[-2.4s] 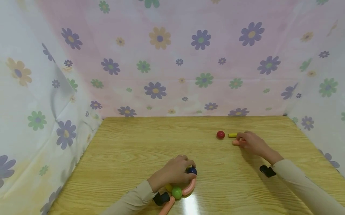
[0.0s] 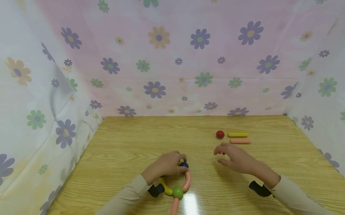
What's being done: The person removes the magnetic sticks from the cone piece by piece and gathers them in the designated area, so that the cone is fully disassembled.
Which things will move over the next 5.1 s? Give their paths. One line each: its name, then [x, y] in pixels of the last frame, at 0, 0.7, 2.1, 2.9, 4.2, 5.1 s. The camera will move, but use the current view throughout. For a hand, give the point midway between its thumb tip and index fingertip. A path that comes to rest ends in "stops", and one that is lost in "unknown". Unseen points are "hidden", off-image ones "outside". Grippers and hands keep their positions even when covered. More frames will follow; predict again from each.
straight pink magnetic stick: [175, 208] [203, 201] [200, 173] [200, 173] [206, 170] [230, 156]
curved yellow magnetic stick: hidden [163, 178] [167, 194] [168, 196] [169, 198] [165, 197]
curved yellow magnetic stick: [166, 189] [178, 194] [189, 189] [188, 191] [189, 188] [187, 184]
curved pink magnetic stick: [188, 182] [185, 170] hidden hidden hidden hidden
dark blue magnetic ball: [184, 166] [173, 163] hidden [162, 172] hidden hidden
dark blue magnetic ball: hidden [164, 188] [177, 197] [177, 198] [181, 199] [180, 197]
green magnetic ball: [178, 192] [189, 185] [187, 172] [190, 174] [187, 172] [181, 169]
left hand: [190, 168] [182, 163] [195, 175] [198, 177] [194, 174] [188, 172]
right hand: [220, 159] [204, 181] [203, 174] [203, 176] [210, 171] [233, 158]

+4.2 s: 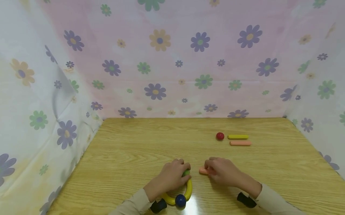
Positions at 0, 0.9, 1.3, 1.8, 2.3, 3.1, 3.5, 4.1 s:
straight pink magnetic stick: [206, 171] [230, 157] [237, 153] [241, 152] [241, 152] [243, 151] stops
curved yellow magnetic stick: [169, 199] [165, 198] [165, 198] [165, 198] [165, 198] [171, 200] [185, 198] [195, 185]
curved yellow magnetic stick: [189, 189] [187, 185] [187, 185] [187, 185] [187, 186] [186, 180] [182, 172] [176, 171]
curved pink magnetic stick: hidden hidden hidden hidden hidden hidden [162, 189] [174, 199]
dark blue magnetic ball: hidden hidden hidden hidden hidden [160, 189] [169, 198] [189, 199]
dark blue magnetic ball: [181, 201] [180, 199] [180, 199] [180, 199] [180, 199] [185, 194] [190, 182] [188, 171]
green magnetic ball: [187, 173] [181, 170] [180, 170] [181, 171] [180, 171] [177, 169] [170, 169] [167, 183]
left hand: [194, 175] [188, 173] [188, 173] [188, 174] [188, 174] [185, 171] [180, 171] [177, 173]
right hand: [210, 173] [233, 159] [235, 155] [240, 153] [243, 152] [233, 159] [222, 168] [206, 174]

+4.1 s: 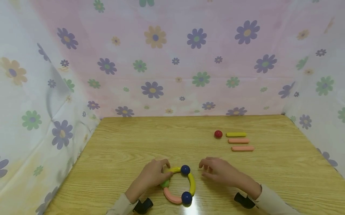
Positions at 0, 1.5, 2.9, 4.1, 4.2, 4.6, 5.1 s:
curved yellow magnetic stick: [192, 184] [193, 171] [212, 180] [216, 188] [216, 188] [215, 194] [213, 199]
curved yellow magnetic stick: [174, 170] [173, 184] [181, 179] [181, 175] [183, 176] [179, 175] [174, 175]
curved pink magnetic stick: [171, 198] [192, 200] [201, 204] [197, 205] [197, 206] hidden hidden
dark blue magnetic ball: [187, 198] [202, 187] [214, 196] [213, 204] [213, 203] [209, 206] [203, 203]
dark blue magnetic ball: [185, 170] [181, 169] [187, 167] [188, 164] [188, 164] [187, 164] [182, 163]
green magnetic ball: [164, 182] [177, 196] [187, 194] [186, 190] [187, 191] [182, 189] [177, 187]
left hand: [175, 172] [187, 172] [184, 175] [190, 176] [194, 179] [208, 204] [211, 206]
right hand: [204, 173] [193, 173] [209, 177] [214, 186] [216, 190] [217, 199] [214, 202]

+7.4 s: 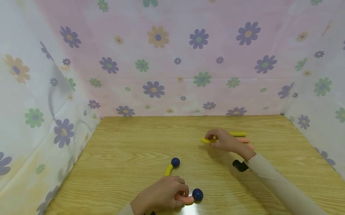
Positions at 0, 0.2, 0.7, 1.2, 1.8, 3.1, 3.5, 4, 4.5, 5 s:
curved yellow magnetic stick: [208, 141] [205, 139] [193, 135] [186, 135] stops
curved yellow magnetic stick: [169, 171] [168, 171] [169, 169] [167, 170] [166, 170] [166, 169] [168, 167] [163, 169] stops
curved pink magnetic stick: [185, 199] [185, 199] [185, 198] [186, 197] [186, 195] [187, 193] [190, 192] [188, 189] stops
dark blue magnetic ball: [197, 195] [198, 194] [198, 192] [198, 190] [197, 187] [199, 184] [200, 184] [208, 176] [214, 165] [220, 144]
dark blue magnetic ball: [175, 162] [175, 162] [174, 162] [173, 162] [170, 161] [171, 160] [172, 160] [165, 161] stops
left hand: [189, 202] [190, 202] [187, 200] [187, 200] [188, 198] [188, 196] [190, 195] [188, 192] stops
right hand: [210, 143] [207, 140] [196, 136] [190, 136] [193, 140] [202, 188] [202, 187] [209, 180] [216, 167] [222, 146]

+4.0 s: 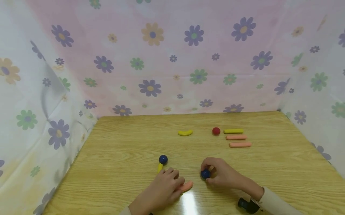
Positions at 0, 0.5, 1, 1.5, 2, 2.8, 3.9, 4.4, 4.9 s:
curved yellow magnetic stick: [160, 168] [159, 169] [159, 169] [158, 169] [158, 169] [158, 170] [156, 168] [161, 177] [166, 187]
dark blue magnetic ball: [205, 174] [212, 163] [218, 141] stops
dark blue magnetic ball: [163, 159] [162, 160] [161, 161] [160, 161] [160, 161] [160, 161] [159, 161] [151, 169] [152, 172]
left hand: [186, 190] [186, 190] [186, 190] [185, 190] [186, 190] [186, 189] [174, 187] [178, 188] [178, 189]
right hand: [207, 178] [213, 165] [219, 144] [218, 141] [219, 140] [220, 140] [194, 177] [187, 188] [190, 190]

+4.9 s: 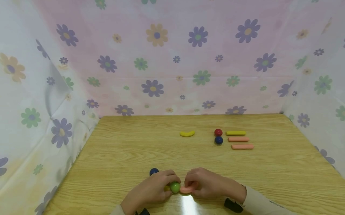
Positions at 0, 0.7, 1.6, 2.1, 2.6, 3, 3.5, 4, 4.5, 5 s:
curved pink magnetic stick: [187, 190] [189, 190] [199, 163] [193, 149] [187, 143] stops
green magnetic ball: [175, 187] [176, 188] [176, 188] [176, 188] [176, 187] [176, 188] [177, 187] [178, 184] [179, 182] [183, 179]
right hand: [192, 192] [189, 192] [201, 165] [193, 151] [188, 144] [188, 143] [189, 142] [195, 156] [183, 186] [183, 184]

